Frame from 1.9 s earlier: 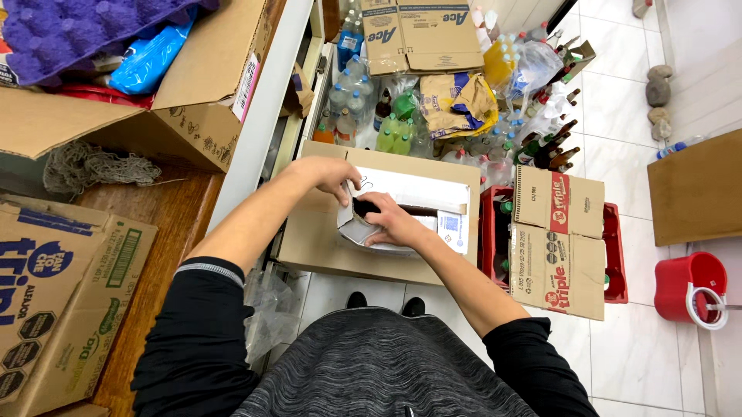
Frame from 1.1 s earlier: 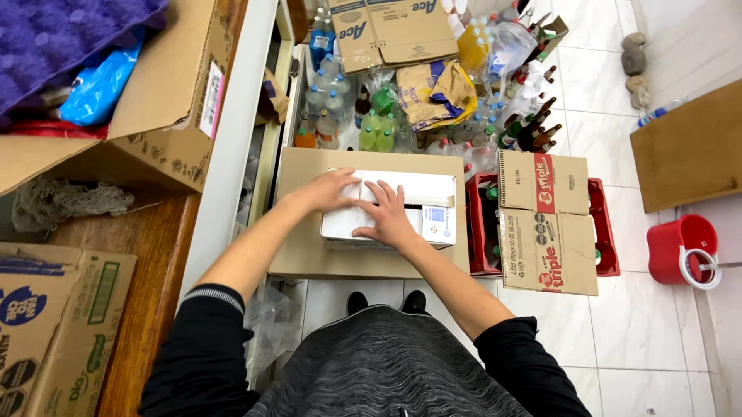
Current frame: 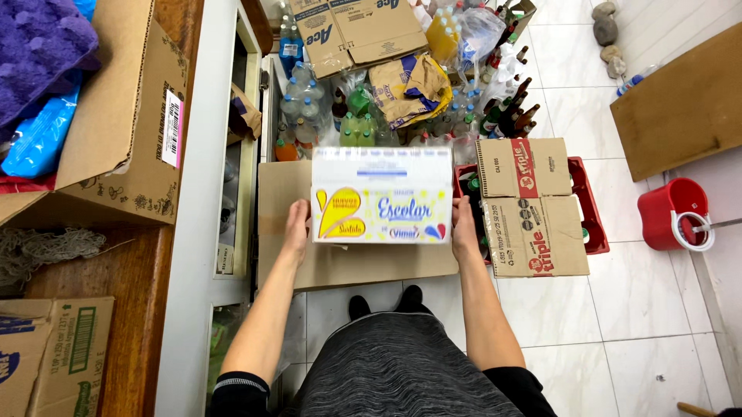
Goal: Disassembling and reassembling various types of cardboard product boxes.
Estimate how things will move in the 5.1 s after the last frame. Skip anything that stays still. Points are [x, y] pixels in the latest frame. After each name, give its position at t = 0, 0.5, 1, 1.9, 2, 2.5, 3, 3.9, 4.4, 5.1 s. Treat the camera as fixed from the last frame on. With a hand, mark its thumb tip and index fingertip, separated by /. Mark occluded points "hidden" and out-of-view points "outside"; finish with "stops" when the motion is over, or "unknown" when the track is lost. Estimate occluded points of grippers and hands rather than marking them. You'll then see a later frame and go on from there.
white Escolar cardboard box: [381, 197] [384, 204] [381, 215] [375, 213] [374, 212] [373, 211] [371, 218] [377, 224] [380, 225] [378, 216]
left hand: [305, 196]/[311, 200] [339, 245]/[319, 211] [355, 231]/[338, 210] [352, 229]/[371, 189] [352, 230]/[371, 187] [351, 231]/[369, 192] [311, 220]/[302, 203] [331, 223]/[320, 218] [356, 222]/[366, 198] [346, 213]/[317, 204]
right hand: [465, 196]/[445, 198] [452, 217]/[441, 206] [447, 215]/[446, 195] [436, 217]/[436, 199] [434, 219]/[426, 210] [411, 207]/[401, 165] [394, 222]/[396, 206] [375, 262]/[364, 243] [371, 260]/[357, 229] [416, 200]/[425, 199]

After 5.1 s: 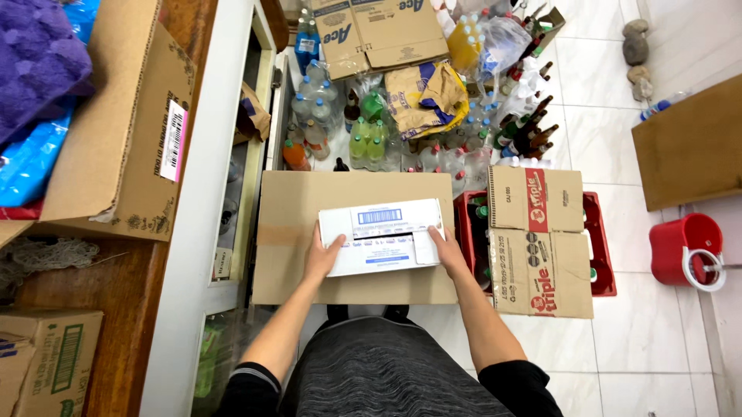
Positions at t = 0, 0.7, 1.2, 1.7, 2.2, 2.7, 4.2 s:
white Escolar cardboard box: [381, 236] [350, 233] outside outside outside outside outside
left hand: [348, 231]/[320, 217] [317, 258]/[280, 259] outside outside outside outside outside
right hand: [422, 223]/[432, 221] [387, 193]/[389, 186] [248, 349]/[248, 325] outside outside outside outside

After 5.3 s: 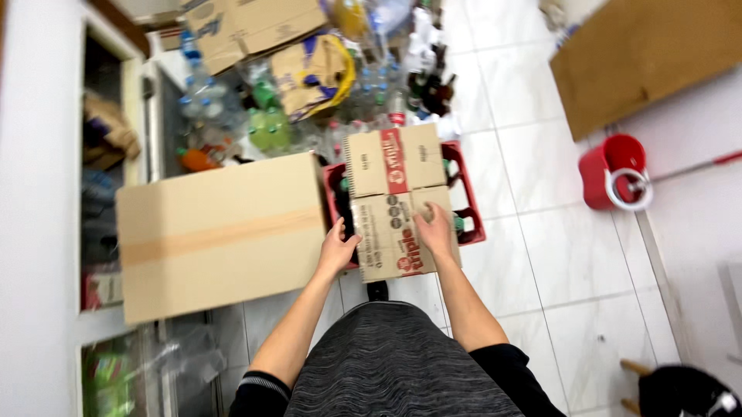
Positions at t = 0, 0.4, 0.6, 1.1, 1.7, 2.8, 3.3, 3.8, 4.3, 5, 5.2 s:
brown cardboard box with red Triple logo: [401, 202] [400, 199] [404, 195] [295, 190] [217, 226] [206, 215] [207, 228] [198, 227] [209, 228] [216, 228] [221, 230]
left hand: [360, 236]/[343, 219] [375, 220]/[355, 209] [365, 214]/[358, 209] [263, 244]/[253, 229] [170, 285]/[156, 268] [195, 249]/[196, 190] [196, 225]/[187, 225] [156, 243]/[153, 249] [160, 281]/[161, 260] [203, 235]/[202, 223] [211, 235]/[217, 202]
right hand: [413, 213]/[425, 201] [444, 218]/[455, 211] [443, 210]/[451, 208] [361, 189]/[355, 169] [279, 194]/[271, 170] [249, 238]/[243, 219] [227, 191]/[213, 179] [219, 235]/[231, 220] [207, 278]/[208, 233] [211, 285]/[215, 254] [206, 277]/[198, 227]

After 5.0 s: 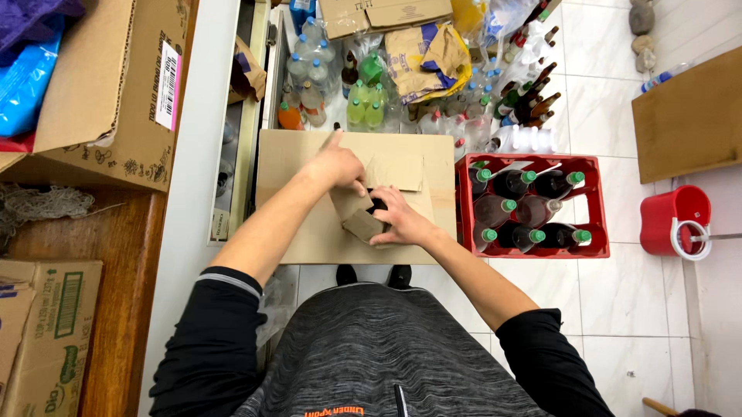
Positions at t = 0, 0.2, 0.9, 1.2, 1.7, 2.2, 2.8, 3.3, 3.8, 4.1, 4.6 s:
brown cardboard box with red Triple logo: [380, 195] [387, 197] [395, 178] [384, 202] [387, 186] [394, 182] [381, 183] [372, 193] [364, 195] [360, 195] [368, 191]
left hand: [366, 198]/[360, 186] [372, 200]/[386, 170] [306, 172]/[338, 176] [335, 176]/[334, 171] [361, 206]/[336, 173] [380, 231]/[374, 195] [352, 207]/[373, 158] [358, 200]/[355, 186] [320, 228]/[338, 206] [322, 221]/[326, 206] [346, 202]/[348, 191]
right hand: [368, 247]/[377, 219] [365, 239]/[371, 189] [484, 189]/[450, 182] [448, 186]/[435, 181] [410, 208]/[426, 176] [448, 199]/[451, 182] [401, 218]/[399, 217] [395, 181]/[397, 176] [349, 235]/[349, 202] [357, 240]/[350, 215] [368, 243]/[367, 223]

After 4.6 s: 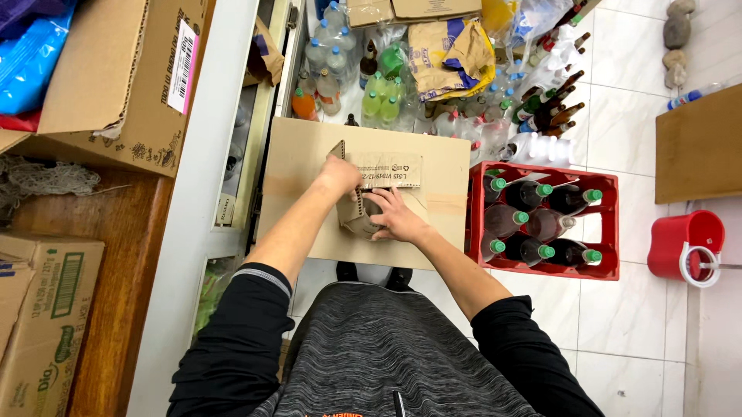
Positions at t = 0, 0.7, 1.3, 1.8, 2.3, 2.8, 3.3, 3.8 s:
brown cardboard box with red Triple logo: [379, 189] [388, 195] [387, 195] [380, 199] [297, 224] [260, 413] outside outside
left hand: [356, 198]/[359, 187] [370, 190]/[344, 157] [363, 201]/[341, 183] [357, 208]/[332, 197] [302, 262]/[258, 264] outside outside outside
right hand: [374, 242]/[374, 222] [371, 224]/[402, 184] [406, 199]/[433, 190] [406, 195]/[424, 189] [324, 211]/[334, 180] [265, 388]/[248, 346] outside outside

